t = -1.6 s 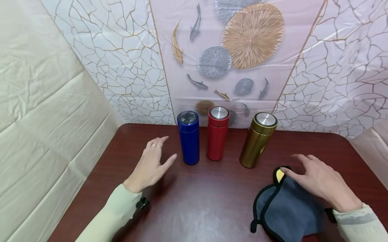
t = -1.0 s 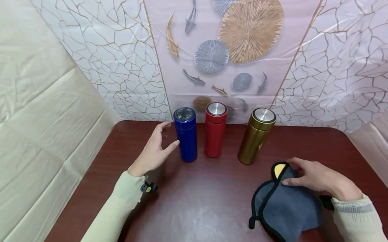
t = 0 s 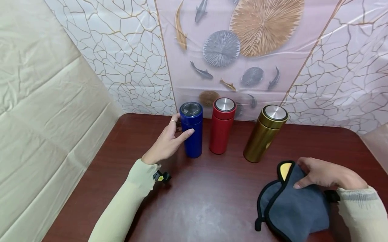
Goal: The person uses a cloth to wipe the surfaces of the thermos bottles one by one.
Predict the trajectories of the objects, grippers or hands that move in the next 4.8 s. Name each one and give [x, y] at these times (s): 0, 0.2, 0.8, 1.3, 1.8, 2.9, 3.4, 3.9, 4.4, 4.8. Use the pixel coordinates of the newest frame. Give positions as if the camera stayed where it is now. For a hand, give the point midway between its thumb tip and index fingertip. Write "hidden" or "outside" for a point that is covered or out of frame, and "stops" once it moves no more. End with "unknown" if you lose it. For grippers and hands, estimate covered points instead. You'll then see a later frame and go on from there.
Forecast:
blue thermos bottle: [193, 130] [193, 131] [193, 131] [193, 132] [194, 133] [210, 143] [219, 156] [226, 164] [226, 166] [222, 163]
gray and yellow cleaning cloth: [293, 203] [293, 203] [289, 192] [290, 183] [298, 169] [293, 153] [277, 150] [261, 146] [251, 138] [235, 138]
left hand: [193, 122] [193, 122] [193, 116] [194, 117] [192, 112] [208, 109] [219, 117] [229, 130] [231, 133] [224, 128]
right hand: [296, 174] [292, 173] [294, 168] [298, 160] [307, 148] [303, 125] [295, 123] [271, 128] [249, 132] [238, 136]

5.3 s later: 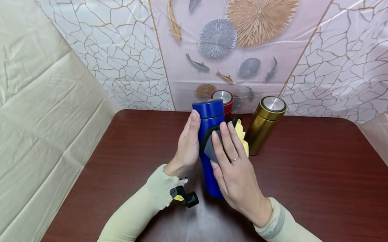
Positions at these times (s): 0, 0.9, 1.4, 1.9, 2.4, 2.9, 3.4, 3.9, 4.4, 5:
blue thermos bottle: [210, 150] [188, 130] [196, 137] [216, 154] [222, 162] [214, 151] [197, 134] [181, 124] [187, 127] [210, 146]
gray and yellow cleaning cloth: [221, 143] [209, 161] [208, 155] [216, 138] [227, 133] [213, 142] [208, 151] [203, 158] [202, 154] [209, 144]
left hand: [205, 108] [171, 96] [181, 100] [208, 112] [220, 122] [204, 110] [182, 99] [162, 94] [171, 97] [199, 106]
right hand: [216, 147] [201, 169] [208, 158] [222, 138] [232, 133] [220, 143] [209, 155] [203, 161] [205, 157] [215, 145]

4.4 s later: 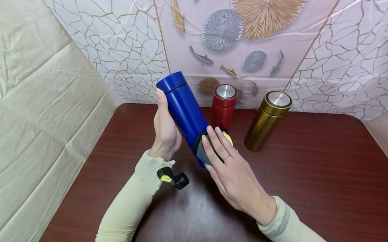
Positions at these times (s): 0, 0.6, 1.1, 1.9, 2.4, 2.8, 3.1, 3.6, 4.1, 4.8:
blue thermos bottle: [190, 121] [213, 141] [223, 152] [212, 140] [196, 126] [186, 119] [187, 120] [204, 132] [225, 156] [231, 162]
gray and yellow cleaning cloth: [205, 149] [212, 139] [213, 139] [214, 139] [208, 151] [202, 156] [203, 155] [208, 147] [228, 134] [240, 127]
left hand: [174, 90] [202, 100] [218, 110] [204, 100] [181, 90] [167, 84] [168, 85] [193, 95] [222, 113] [229, 120]
right hand: [208, 152] [218, 140] unknown

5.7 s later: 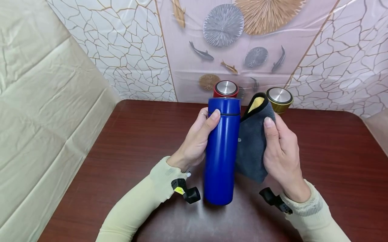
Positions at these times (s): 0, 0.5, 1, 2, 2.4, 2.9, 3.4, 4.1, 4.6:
blue thermos bottle: [221, 152] [229, 154] [234, 157] [213, 132] [194, 115] [199, 117] [229, 149] [235, 160] [223, 141]
gray and yellow cleaning cloth: [253, 139] [261, 136] [258, 137] [217, 139] [211, 146] [210, 144] [225, 133] [235, 126] [219, 136]
left hand: [223, 111] [224, 107] [230, 115] [202, 92] [177, 80] [182, 83] [221, 107] [235, 121] [214, 100]
right hand: [264, 118] [273, 113] [264, 112] [222, 144] [216, 150] [215, 150] [230, 137] [240, 129] [226, 140]

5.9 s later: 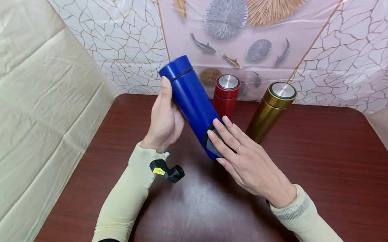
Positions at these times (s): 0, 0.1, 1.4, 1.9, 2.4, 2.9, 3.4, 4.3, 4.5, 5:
blue thermos bottle: [198, 110] [206, 117] [233, 149] [200, 114] [189, 107] [196, 112] [197, 118] [214, 128] [215, 130] [212, 123]
gray and yellow cleaning cloth: [212, 144] [213, 140] [229, 129] [208, 144] [206, 147] [225, 154] [233, 149] [239, 143] [236, 138] [221, 131]
left hand: [180, 75] [192, 81] [227, 107] [185, 78] [170, 72] [183, 77] [189, 82] [206, 92] [206, 94] [202, 92]
right hand: [217, 146] [220, 144] [235, 130] [214, 147] [213, 149] [226, 138] [239, 127] [244, 125] [238, 129] [226, 139]

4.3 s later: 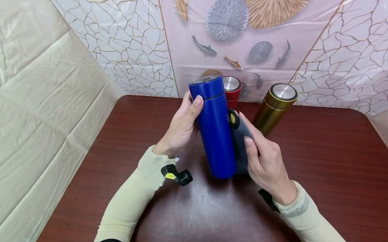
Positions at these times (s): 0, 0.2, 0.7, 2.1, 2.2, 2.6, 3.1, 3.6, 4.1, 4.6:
blue thermos bottle: [215, 128] [216, 130] [213, 124] [241, 158] [244, 162] [240, 159] [231, 144] [203, 114] [203, 114] [229, 142]
gray and yellow cleaning cloth: [240, 143] [237, 138] [222, 132] [259, 127] [259, 127] [246, 129] [229, 137] [212, 151] [212, 150] [226, 137]
left hand: [207, 93] [207, 95] [203, 93] [244, 122] [246, 125] [242, 121] [224, 103] [186, 80] [187, 80] [223, 103]
right hand: [245, 126] [239, 130] [227, 139] [261, 117] [263, 116] [249, 125] [233, 135] [215, 148] [216, 146] [230, 135]

